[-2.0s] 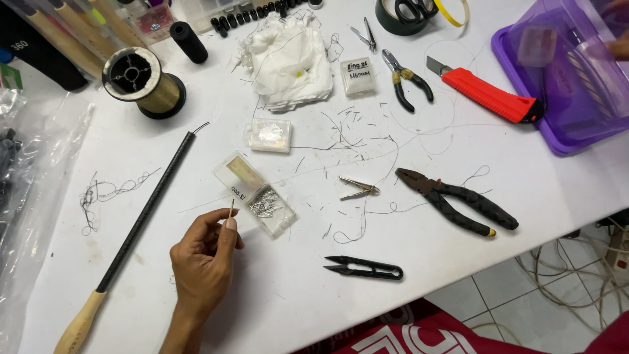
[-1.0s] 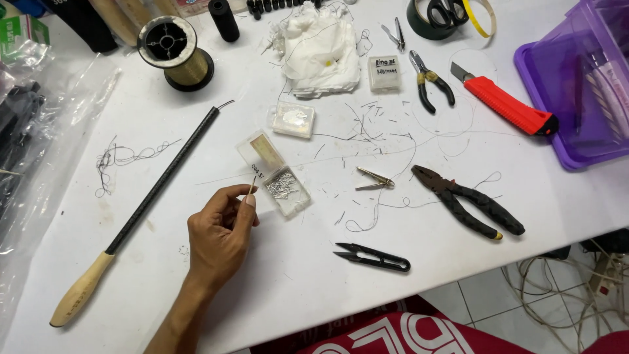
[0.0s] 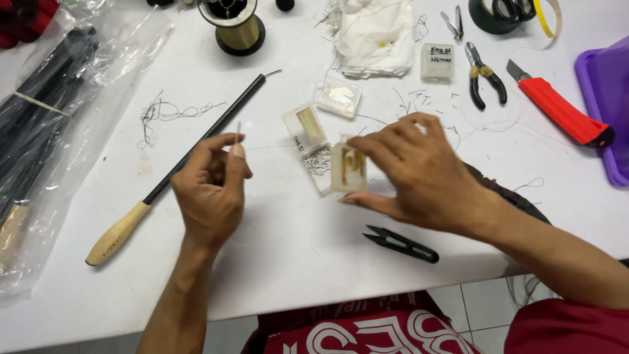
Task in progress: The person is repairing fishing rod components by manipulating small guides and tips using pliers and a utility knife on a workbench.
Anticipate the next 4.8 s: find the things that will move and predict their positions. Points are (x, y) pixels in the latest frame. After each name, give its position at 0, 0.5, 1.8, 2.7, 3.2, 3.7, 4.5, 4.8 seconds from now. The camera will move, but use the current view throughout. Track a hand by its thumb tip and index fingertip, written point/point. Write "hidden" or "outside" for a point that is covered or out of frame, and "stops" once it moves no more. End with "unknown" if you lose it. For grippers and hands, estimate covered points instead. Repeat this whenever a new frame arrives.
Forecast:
small clear plastic box with brass parts: (349, 167) (257, 188) (261, 189) (271, 187) stops
thin fishing rod tip: (238, 138) (213, 130) (249, 158) (253, 161) (255, 158) (242, 139) (255, 141) (259, 142)
left hand: (239, 149)/(243, 140) (210, 140)/(219, 131) (268, 217)/(256, 164) (266, 216)/(263, 167) (273, 211)/(262, 162) (237, 144)/(261, 151) (251, 150)/(257, 150) (255, 151)/(260, 151)
right hand: (347, 202)/(350, 141) (270, 213)/(267, 160) (356, 106)/(361, 106) unknown

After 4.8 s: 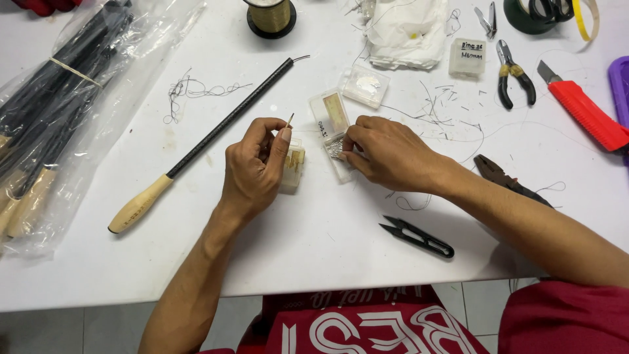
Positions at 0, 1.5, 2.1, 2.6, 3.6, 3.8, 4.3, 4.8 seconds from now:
thin fishing rod tip: (288, 123) (380, 160) (382, 164) (383, 165) (399, 184) hidden hidden hidden
tiny wire line guide: hidden (387, 160) (384, 165) (395, 161) (402, 185) hidden hidden hidden
left hand: (284, 131)/(288, 132) (373, 169)/(381, 161) (371, 172)/(388, 160) (375, 174)/(382, 157) (383, 194)/(396, 178) (385, 196)/(406, 183) (378, 193)/(403, 180) (376, 192)/(397, 181)
right hand: (351, 155)/(353, 152) (396, 159)/(388, 166) (388, 164)/(378, 173) (410, 152)/(390, 166) (406, 179)/(391, 157) (395, 195)/(386, 169) (393, 196)/(383, 180) (391, 185)/(383, 184)

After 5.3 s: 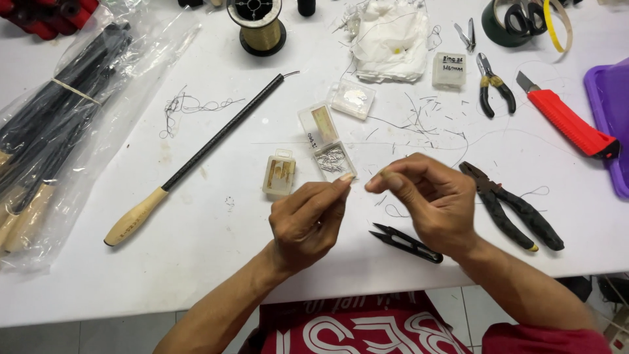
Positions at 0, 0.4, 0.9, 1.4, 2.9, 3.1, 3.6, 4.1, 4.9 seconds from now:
thin fishing rod tip: (352, 180) (357, 181) (388, 218) (379, 255) (368, 310) (370, 310) (359, 328) (343, 315) (347, 320)
large black-handled pliers: (504, 203) (498, 201) (516, 191) (517, 202) (433, 263) (434, 264) (446, 261) (439, 277) (436, 277)
tiny wire line guide: hidden hidden (353, 207) (367, 238) (376, 262) (377, 264) (381, 257) (381, 266) (380, 264)
left hand: (344, 188)/(353, 179) (324, 192)/(327, 182) (337, 219)/(345, 205) (355, 248)/(357, 237) (359, 260)/(363, 262) (358, 259)/(365, 264) (364, 256)/(372, 260) (369, 268)/(374, 271) (367, 265)/(370, 269)
right hand: (385, 177)/(378, 175) (483, 207)/(500, 179) (520, 207)/(535, 199) (489, 211)/(512, 182) (426, 286)/(466, 275) (428, 283)/(471, 274) (455, 252)/(496, 282) (426, 304)/(461, 304) (424, 302)/(462, 302)

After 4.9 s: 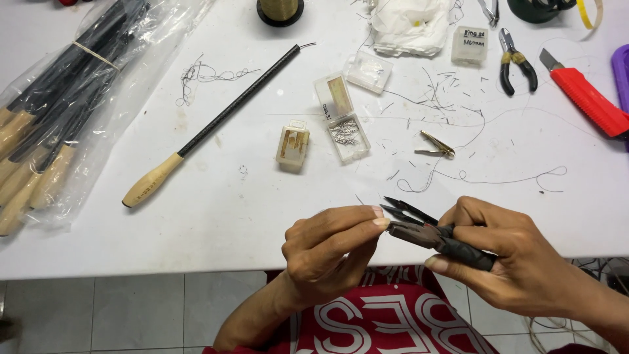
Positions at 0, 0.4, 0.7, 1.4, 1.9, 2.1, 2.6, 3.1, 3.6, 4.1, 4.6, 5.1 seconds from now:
small clear plastic box with brass parts: (293, 147) (293, 147) (293, 147) (293, 147) (293, 147) (293, 147) (297, 144) (295, 176) (320, 195) (334, 210) (357, 182) (310, 171)
thin fishing rod tip: (370, 208) (385, 220) (383, 223) (373, 212) (312, 224) (300, 226) (351, 183) stops
large black-handled pliers: (445, 243) (444, 234) (445, 237) (445, 241) (459, 232) (457, 231) (439, 217) (418, 216) (391, 222) (397, 220) (397, 210) (402, 182)
left hand: (378, 223)/(381, 223) (376, 222)/(380, 220) (375, 220)/(379, 220) (379, 222)/(386, 221) (368, 203)/(381, 202) (347, 202)/(363, 207) (313, 154)/(285, 126) (321, 184)/(301, 166) (337, 177)/(344, 166) (353, 172)/(368, 179) (371, 167)/(364, 165) (301, 157)/(283, 133)
right hand: (431, 267)/(469, 268) (442, 228)/(478, 246) (431, 260)/(477, 262) (437, 266)/(457, 233) (472, 240)/(451, 241) (465, 238)/(447, 238) (438, 220)/(433, 226) (413, 219)/(411, 222) (386, 228)/(389, 224) (392, 226)/(388, 224) (379, 213)/(390, 221) (388, 195)/(407, 171)

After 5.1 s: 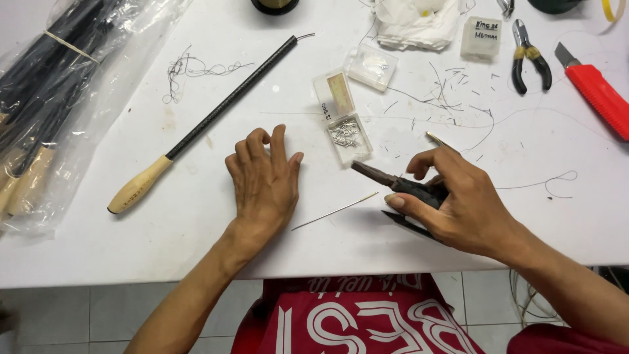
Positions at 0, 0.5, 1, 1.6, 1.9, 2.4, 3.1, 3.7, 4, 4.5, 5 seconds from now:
small clear plastic box with brass parts: (305, 181) (261, 173) stops
large black-handled pliers: (408, 187) (428, 158) (423, 160) (418, 166) (419, 165) (425, 160) (424, 159) (424, 157) (420, 161) (419, 170) (429, 159)
tiny wire line guide: hidden (375, 139) (373, 143) (373, 167) (372, 171) (371, 162) (368, 158) (367, 158) (367, 162) (373, 168) (331, 125)
left hand: (300, 156)/(281, 131) (378, 152)/(363, 125) (375, 155)/(369, 135) (370, 163)/(369, 156) (368, 175)/(365, 162) (367, 164)/(363, 154) (363, 158)/(364, 150) (360, 156)/(363, 151) (363, 163)/(365, 154) (366, 178)/(363, 167) (323, 131)/(328, 126)
right hand: (393, 201)/(414, 174) (400, 182)/(420, 179) (395, 188)/(414, 193) (395, 195)/(428, 199) (392, 194)/(428, 190) (410, 164)/(440, 186) (411, 163)/(448, 186) (412, 161)/(448, 185) (404, 171)/(441, 189) (396, 198)/(434, 200) (406, 185)/(439, 191)

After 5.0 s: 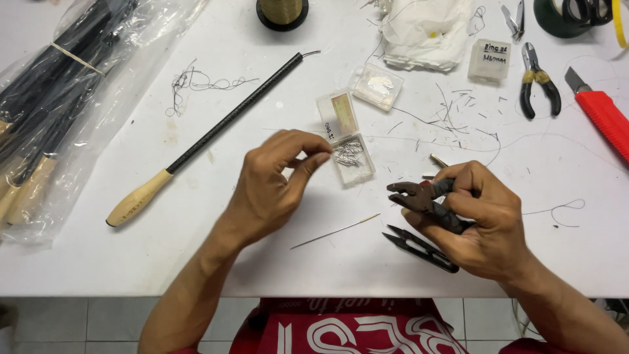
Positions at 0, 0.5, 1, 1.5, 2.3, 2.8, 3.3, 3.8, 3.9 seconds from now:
thin fishing rod tip: (335, 231) (335, 231) (335, 231) (365, 232) (364, 239) (353, 192) (310, 150) (313, 162) (317, 163)
large black-handled pliers: (432, 202) (448, 193) (468, 201) (475, 224) (604, 212) (595, 230) stops
left hand: (325, 158)/(329, 154) (287, 154)/(295, 149) (336, 217)/(326, 210) (315, 229)/(341, 238) (325, 229)/(331, 230) (336, 157)/(331, 162) (319, 139)/(324, 144) (325, 149)/(329, 156) (328, 151)/(331, 157)
right hand: (408, 216)/(442, 223) (425, 200)/(456, 212) (454, 219)/(477, 209) (469, 242)/(483, 221) (588, 219)/(609, 210) (508, 183)/(514, 174) (347, 168)/(355, 159) (355, 164)/(360, 164) (357, 164)/(361, 164)

